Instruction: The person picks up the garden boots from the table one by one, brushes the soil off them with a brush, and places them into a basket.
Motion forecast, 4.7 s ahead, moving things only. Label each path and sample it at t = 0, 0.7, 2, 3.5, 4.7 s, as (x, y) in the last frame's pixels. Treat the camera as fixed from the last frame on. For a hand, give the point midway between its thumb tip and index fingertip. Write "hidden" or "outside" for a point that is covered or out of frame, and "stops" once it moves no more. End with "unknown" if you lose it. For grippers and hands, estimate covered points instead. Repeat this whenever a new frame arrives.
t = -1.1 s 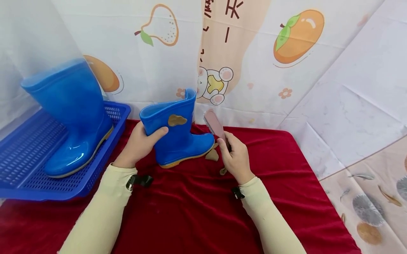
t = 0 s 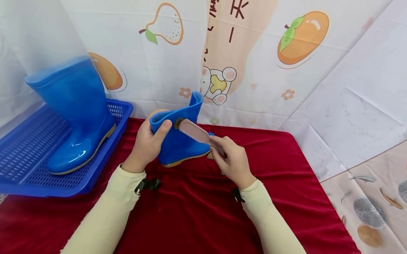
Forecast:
brown patch of soil: (179, 123) (190, 128) (185, 124) (192, 128) (188, 124)
left hand: (168, 117) (176, 123) (170, 117) (178, 123) (173, 118)

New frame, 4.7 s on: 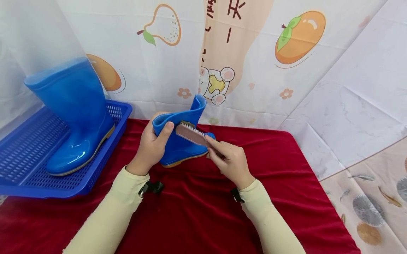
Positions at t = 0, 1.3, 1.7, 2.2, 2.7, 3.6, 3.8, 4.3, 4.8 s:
pink scrubbing brush: (199, 139) (201, 136) (200, 137) (196, 141) (200, 137) (202, 136) (206, 135) (200, 138) (208, 134)
brown patch of soil: (186, 124) (179, 118) (186, 121) (191, 127) (186, 120) (187, 120) (185, 121) (191, 122) (192, 117)
left hand: (171, 119) (162, 120) (168, 126) (173, 129) (169, 127) (171, 127) (169, 126) (173, 128) (168, 123)
right hand: (205, 144) (207, 142) (206, 143) (203, 146) (206, 142) (208, 141) (210, 140) (206, 143) (212, 139)

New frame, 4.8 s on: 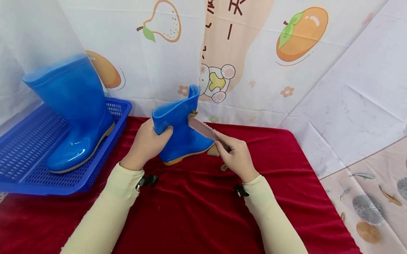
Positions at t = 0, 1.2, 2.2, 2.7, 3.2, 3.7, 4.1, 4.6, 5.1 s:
blue rubber boot: (181, 131) (180, 132) (181, 132) (180, 128) (177, 122) (175, 121) (175, 122) (174, 121) (165, 114)
pink scrubbing brush: (208, 133) (220, 127) (224, 123) (225, 122) (226, 122) (222, 132) (220, 144) (223, 145) (229, 134)
brown patch of soil: (193, 115) (226, 158) stops
left hand: (168, 121) (168, 122) (169, 130) (166, 129) (162, 121) (155, 126) (155, 127) (155, 126) (145, 121)
right hand: (213, 137) (226, 133) (227, 138) (227, 137) (228, 136) (227, 143) (227, 153) (228, 155) (233, 145)

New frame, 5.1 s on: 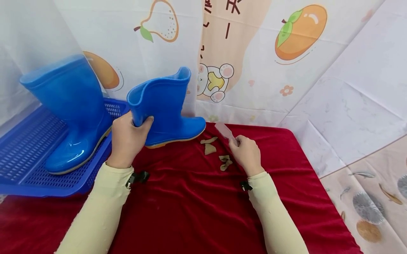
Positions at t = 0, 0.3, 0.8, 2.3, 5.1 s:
blue rubber boot: (163, 114) (158, 111) (141, 101) (50, 114) (48, 145)
pink scrubbing brush: (228, 134) (230, 126) (231, 122) (224, 125) (224, 128)
left hand: (143, 122) (137, 120) (124, 116) (44, 129) unknown
right hand: (232, 145) (233, 137) (235, 135) (229, 137) (229, 138)

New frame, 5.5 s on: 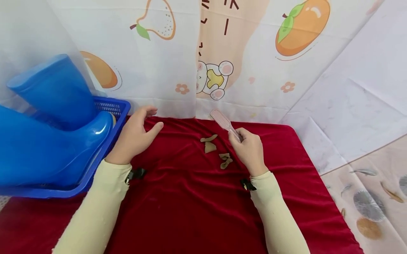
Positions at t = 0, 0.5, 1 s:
pink scrubbing brush: (226, 125) (223, 126) (257, 139)
left hand: (156, 116) (163, 122) (162, 122)
right hand: (231, 136) (230, 137) (261, 150)

